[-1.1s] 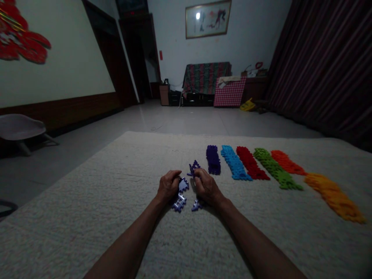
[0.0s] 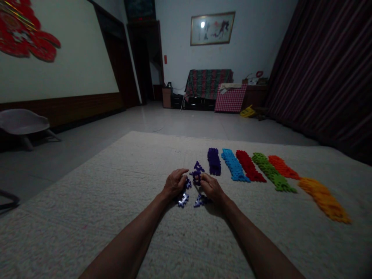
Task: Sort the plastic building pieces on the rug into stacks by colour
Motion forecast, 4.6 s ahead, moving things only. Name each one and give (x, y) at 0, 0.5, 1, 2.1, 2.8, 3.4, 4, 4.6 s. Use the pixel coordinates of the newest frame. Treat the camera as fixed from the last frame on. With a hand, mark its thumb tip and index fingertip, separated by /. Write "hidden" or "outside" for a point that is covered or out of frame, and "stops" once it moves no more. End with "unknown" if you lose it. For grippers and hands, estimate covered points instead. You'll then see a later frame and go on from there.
left hand: (185, 176)/(189, 172) (187, 176)/(189, 178) (188, 175)/(188, 180) (185, 173)/(187, 173) (180, 176)/(182, 172) (180, 194)/(182, 183) (181, 195)/(186, 184) (179, 190)/(186, 180)
right hand: (202, 180)/(198, 182) (199, 177)/(194, 177) (194, 182)/(195, 169) (217, 175)/(218, 163) (209, 183)/(203, 181) (195, 212)/(196, 196) (195, 212)/(195, 197) (193, 193)/(193, 183)

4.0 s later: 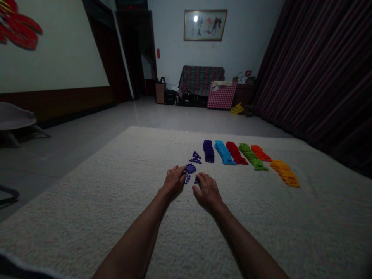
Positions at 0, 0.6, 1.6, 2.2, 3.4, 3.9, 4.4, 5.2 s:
solid purple square piece: (191, 168) (191, 168) (209, 164) (210, 164) hidden hidden hidden hidden
purple square window piece: (186, 178) (186, 178) (186, 178) (186, 178) (186, 178) (186, 178) (183, 178) (196, 169)
left hand: (184, 176)/(187, 168) (182, 172)/(187, 165) (183, 169)/(188, 164) (184, 169)/(188, 164) (181, 167)/(186, 163) (177, 167)/(180, 162) (172, 173)/(176, 171) (171, 172)/(175, 171)
right hand: (195, 186)/(195, 176) (193, 174)/(193, 167) (211, 160)/(209, 160) (211, 162)/(212, 160) (213, 163)/(209, 153) (206, 167)/(202, 163) (184, 182)/(184, 175) (196, 173)/(197, 165)

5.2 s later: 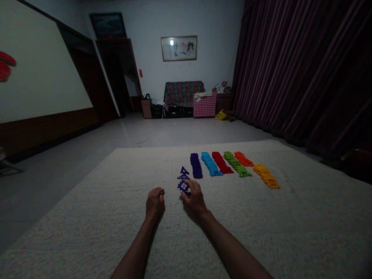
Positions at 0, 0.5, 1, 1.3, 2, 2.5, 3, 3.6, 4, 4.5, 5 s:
purple square window piece: (184, 187) (198, 176) (198, 177) (199, 177) hidden hidden hidden hidden hidden hidden hidden
small purple triangular piece: (184, 170) (184, 170) (184, 170) (184, 170) (185, 171) (188, 187) (186, 184) (184, 181) (186, 180) (197, 178) (197, 179)
purple arched triangle piece: (184, 177) (184, 177) (184, 177) (184, 177) (187, 178) (191, 191) (187, 190) stops
left hand: (160, 194)/(164, 192) (160, 194)/(164, 192) (161, 194)/(164, 192) (161, 194)/(164, 192) (184, 174)/(186, 169) (182, 181)/(185, 180) (176, 179)/(180, 176) (179, 181)/(184, 178) (183, 181)/(185, 182) (182, 180)/(184, 178) (182, 180)/(184, 178)
right hand: (184, 192)/(184, 183) (197, 177)/(200, 170) (196, 176)/(202, 170) (197, 178)/(202, 169) (200, 176)/(202, 169) (200, 176)/(201, 169) (188, 187)/(186, 182) (186, 182)/(184, 182) (189, 181)/(186, 180) (202, 178)/(198, 175) (202, 178)/(199, 175)

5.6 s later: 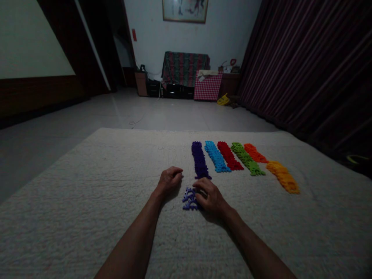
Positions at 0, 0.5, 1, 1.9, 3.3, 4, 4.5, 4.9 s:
purple arched triangle piece: (189, 194) (191, 190) (203, 177) hidden hidden hidden hidden hidden
purple arched triangle piece: (191, 205) (191, 205) (191, 205) (191, 204) (205, 177) hidden hidden hidden
left hand: (180, 174)/(183, 172) (180, 174)/(184, 172) (180, 174)/(183, 172) (180, 174)/(183, 172) (180, 174)/(183, 172) (182, 159)/(183, 158) (201, 142)/(197, 139) (203, 148)/(202, 146)
right hand: (199, 193)/(193, 188) (202, 192)/(199, 190) (211, 180)/(208, 178) (197, 201)/(194, 200) (205, 181)/(205, 168) (196, 175)/(202, 161) (196, 175)/(203, 160) (195, 174)/(207, 159)

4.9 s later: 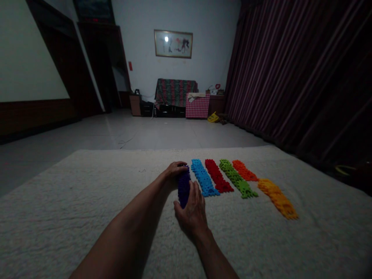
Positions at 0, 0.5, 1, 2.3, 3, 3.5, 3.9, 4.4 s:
stack of purple pieces: (184, 188) (184, 190) (158, 199) (55, 229) (20, 243) stops
left hand: (187, 168)/(188, 165) (185, 177)/(185, 169) (160, 185)/(161, 175) (73, 201)/(72, 192) (74, 207)/(76, 193) (172, 186)/(173, 176) (198, 159)/(192, 154) (206, 166)/(203, 163)
right hand: (178, 201)/(191, 181) (179, 199)/(192, 179) (152, 210)/(159, 188) (124, 230)/(125, 217) (148, 232)/(141, 225) (208, 199)/(210, 184) (206, 200)/(211, 184) (207, 200)/(213, 184)

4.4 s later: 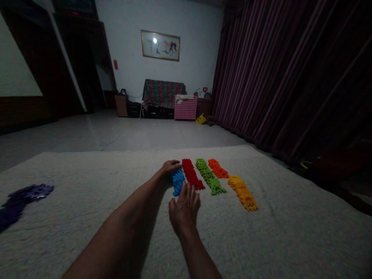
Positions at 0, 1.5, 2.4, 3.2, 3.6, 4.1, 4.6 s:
stack of light blue pieces: (178, 182) (155, 203) (35, 232) (11, 220) outside outside outside
left hand: (181, 165)/(180, 163) (158, 188)/(161, 186) unknown
right hand: (177, 199)/(184, 183) (149, 214)/(158, 185) outside/(44, 215) outside outside (146, 209)/(146, 191) (187, 194)/(193, 183)

